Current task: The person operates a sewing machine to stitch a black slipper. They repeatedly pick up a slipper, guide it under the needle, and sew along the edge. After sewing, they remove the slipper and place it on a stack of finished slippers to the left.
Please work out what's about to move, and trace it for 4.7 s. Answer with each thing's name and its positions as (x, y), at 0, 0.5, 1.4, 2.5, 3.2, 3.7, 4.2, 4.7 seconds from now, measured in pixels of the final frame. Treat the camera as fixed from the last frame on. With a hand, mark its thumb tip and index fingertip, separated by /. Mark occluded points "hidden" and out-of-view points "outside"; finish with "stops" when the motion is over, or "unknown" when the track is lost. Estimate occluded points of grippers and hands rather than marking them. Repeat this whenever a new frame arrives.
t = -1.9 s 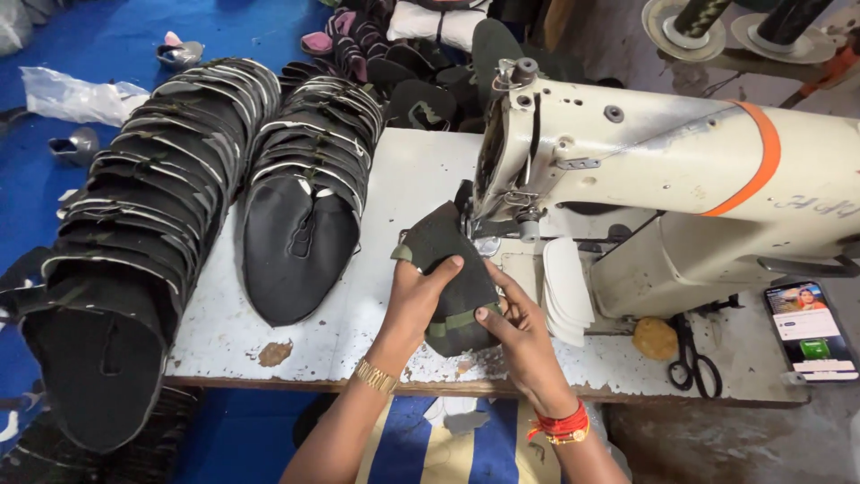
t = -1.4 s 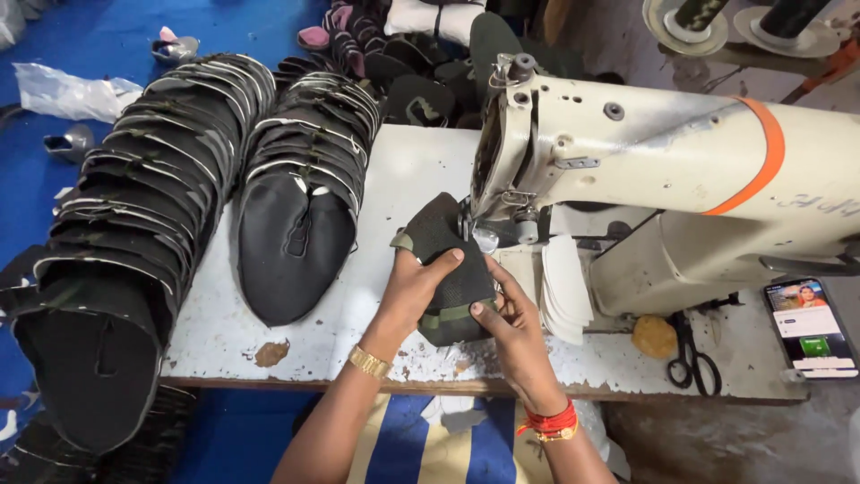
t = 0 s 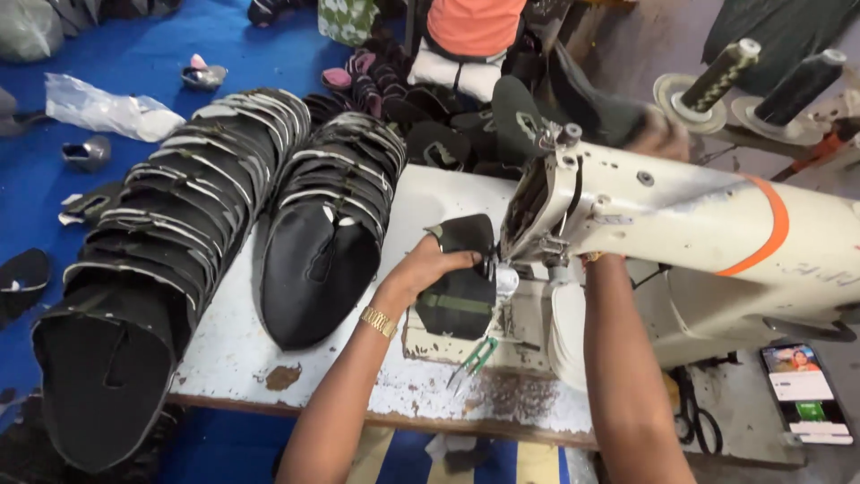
black slipper upper with green trim: (457, 278) (466, 270) (466, 300) (479, 242) stops
black slipper upper with green trim: (591, 105) (509, 132) stops
black slipper upper with green trim: (105, 376) (105, 376) (105, 376) (105, 376) (105, 376) (83, 399) (388, 377) (410, 377)
white heel stiffener piece: hidden hidden hidden (584, 307) (569, 305) (553, 343) outside (441, 447)
left hand: (477, 255)/(478, 240) (462, 294)/(450, 270) (486, 335)/(485, 289) (504, 238)/(512, 163) (137, 355)/(91, 351) (84, 317)/(99, 311) (359, 454)/(365, 452) (369, 396)/(390, 373)
right hand: (557, 207)/(561, 180) (511, 331)/(514, 319) (483, 374)/(493, 353) (583, 317)/(596, 304) (564, 326)/(587, 310) (563, 368)/(569, 366) (413, 469)/(417, 465) (457, 443)/(457, 439)

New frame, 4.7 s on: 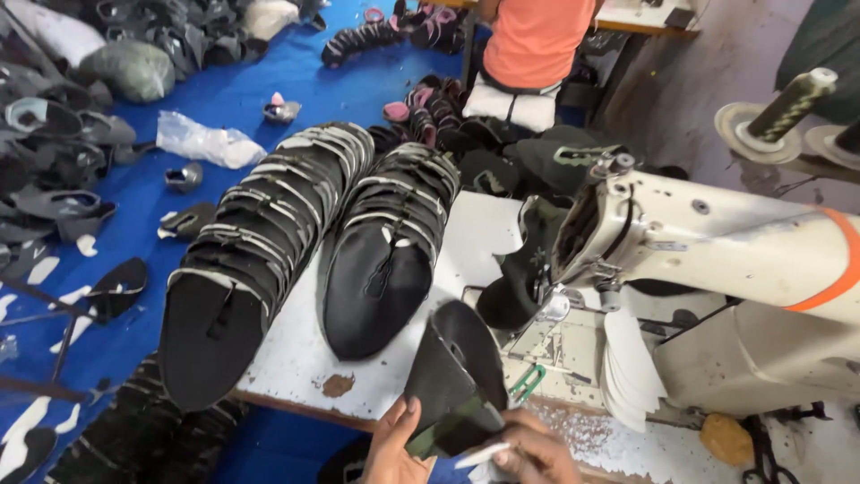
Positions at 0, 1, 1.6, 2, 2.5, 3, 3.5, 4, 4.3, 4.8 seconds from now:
black slipper upper with green trim: (524, 266) (524, 266) (524, 266) (524, 266) (537, 250) (551, 232) (567, 213) (622, 141) (544, 208) (544, 208)
black slipper upper with green trim: (454, 379) (478, 356) (498, 345) (520, 319) (515, 292) (508, 290) (505, 290) (497, 299) (501, 311) (500, 323)
white heel stiffener piece: (481, 454) (492, 339) (526, 348) hidden hidden hidden hidden hidden hidden hidden
left hand: (412, 397)/(433, 378) (458, 362)/(463, 342) (493, 330)/(497, 316) (529, 300)/(523, 277) (532, 273)/(539, 258) (527, 272)/(537, 259) (524, 277)/(535, 254) (514, 272)/(520, 269) (489, 318)/(481, 286) (517, 345)/(494, 282)
right hand: (498, 451)/(497, 449) (507, 371)/(501, 333) (508, 397)/(522, 341) (541, 353)/(548, 308) (526, 322)/(548, 291) (567, 297)/(577, 265) (581, 264)/(583, 244) (605, 237)/(609, 214) (570, 313)/(569, 310) (516, 387)/(519, 377)

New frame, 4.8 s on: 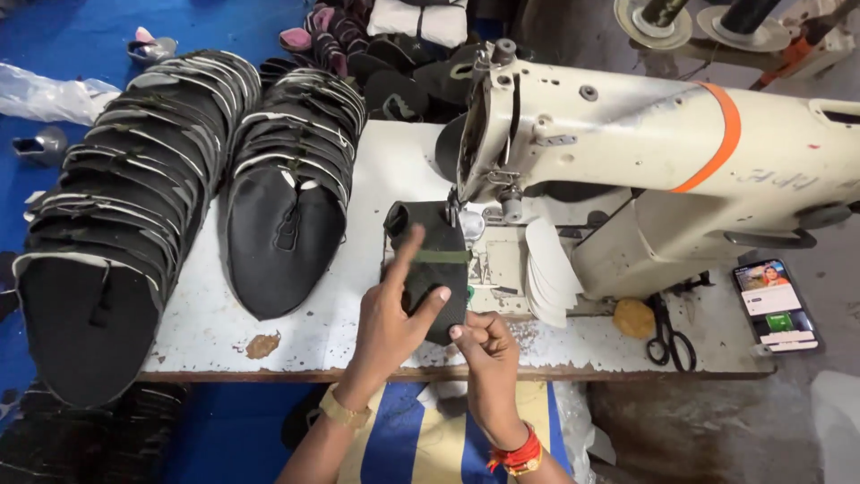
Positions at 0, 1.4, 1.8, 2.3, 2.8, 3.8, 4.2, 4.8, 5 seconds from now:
black slipper upper with green trim: (431, 269) (449, 208) (441, 213) stops
black slipper upper with green trim: (87, 327) (87, 327) (87, 327) (83, 337) (86, 331) (365, 327) (371, 346) (377, 334) (378, 328)
white heel stiffener piece: (551, 258) (555, 247) (553, 239) (506, 311) (448, 342) (375, 399) (391, 432) (398, 312) (403, 307)
left hand: (447, 290)/(416, 226) (470, 184)/(472, 111) (326, 240)/(282, 222) (78, 240)/(76, 231) (75, 260)/(36, 265) (289, 390)/(282, 376) (332, 358)/(346, 345) (363, 344)/(372, 321) (367, 334)/(372, 319)
right hand: (457, 331)/(459, 320) (548, 263)/(561, 251) (543, 275)/(571, 251) (531, 320)/(536, 318) (478, 345)/(481, 333) (408, 395)/(409, 391) (416, 426)/(416, 421) (420, 344)/(410, 299) (419, 357)/(410, 303)

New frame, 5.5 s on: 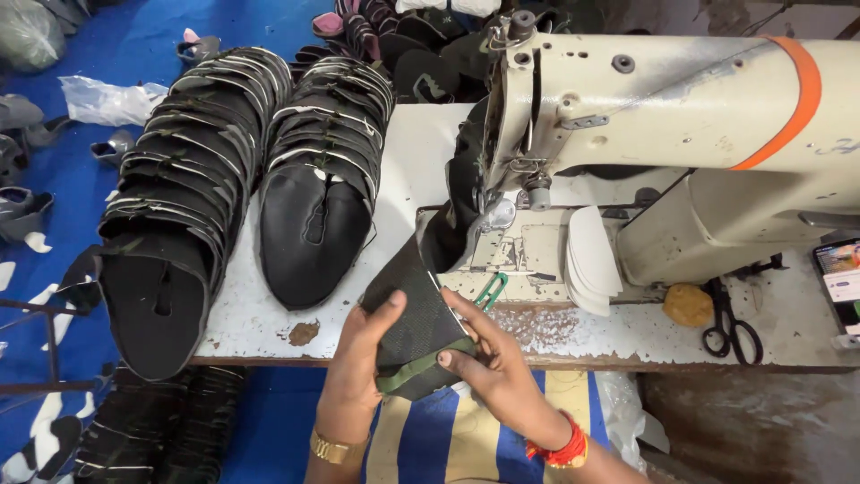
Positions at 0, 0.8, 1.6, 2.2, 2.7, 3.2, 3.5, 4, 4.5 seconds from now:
black slipper upper with green trim: (460, 188) (460, 188) (481, 124) (494, 77) (468, 71) (449, 72) stops
black slipper upper with green trim: (417, 320) (456, 241) (446, 225) (450, 219) (445, 231) (452, 233) (437, 246) (438, 252) (436, 230)
white heel stiffener piece: (454, 309) hidden hidden hidden hidden hidden (477, 286) hidden hidden
left hand: (394, 293)/(417, 281) (467, 213)/(470, 191) (459, 196)/(467, 174) (460, 192)/(468, 176) (455, 200)/(458, 195) (428, 211)/(424, 207) (437, 258)/(406, 219) (449, 286)/(433, 227) (439, 229)/(421, 178)
right hand: (445, 361)/(441, 292) (464, 276)/(486, 228) (521, 175)/(525, 158) (572, 157)/(589, 140) (519, 69)/(524, 49) (554, 228)/(544, 232) (469, 305)/(473, 289) (459, 323)/(465, 304) (448, 273)/(457, 250)

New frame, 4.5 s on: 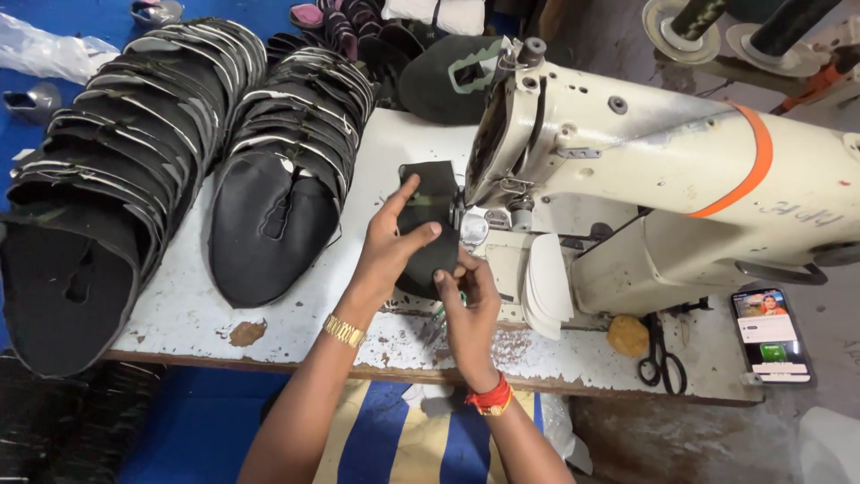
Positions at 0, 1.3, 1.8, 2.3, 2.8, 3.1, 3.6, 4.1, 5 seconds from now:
black slipper upper with green trim: (429, 231) (432, 203) (438, 203) (440, 193) (420, 205) (417, 239) (412, 238) (425, 241) (430, 237)
white heel stiffener piece: (550, 276) (557, 251) (558, 272) stops
left hand: (438, 230)/(423, 176) (121, 245)/(50, 254) (472, 142)/(435, 87) (469, 172)/(436, 100) (442, 214)/(403, 152) (442, 263)/(395, 204) (440, 262)/(389, 205) (448, 242)/(410, 196) (448, 226)/(410, 180)
right hand: (440, 276)/(450, 253) (543, 284)/(571, 260) (704, 302)/(713, 300) unknown

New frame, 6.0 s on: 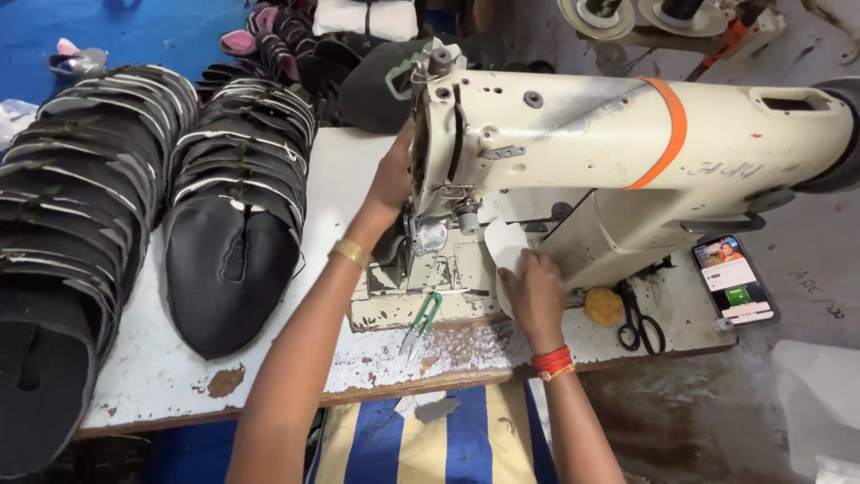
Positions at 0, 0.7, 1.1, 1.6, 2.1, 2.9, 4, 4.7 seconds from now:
black slipper upper with green trim: (396, 222) (429, 237) stops
black slipper upper with green trim: (34, 387) (10, 408) outside (320, 366) (331, 361) (355, 355) (347, 352) (399, 278)
white heel stiffener piece: (507, 250) (535, 283) (470, 342) (355, 435) (383, 383) (367, 332) hidden hidden
left hand: (444, 172)/(426, 112) outside (12, 364)/(9, 362) (325, 428)/(319, 405) (282, 394)/(305, 369) (346, 383)/(341, 346) (348, 331)/(348, 310) (405, 253)/(407, 235)
right hand: (503, 268)/(523, 251) (530, 311)/(538, 302) (481, 353)/(471, 332) (390, 429)/(378, 421) (397, 383)/(382, 376) (400, 369)/(378, 331) (391, 387)/(390, 333) (425, 308)/(429, 263)

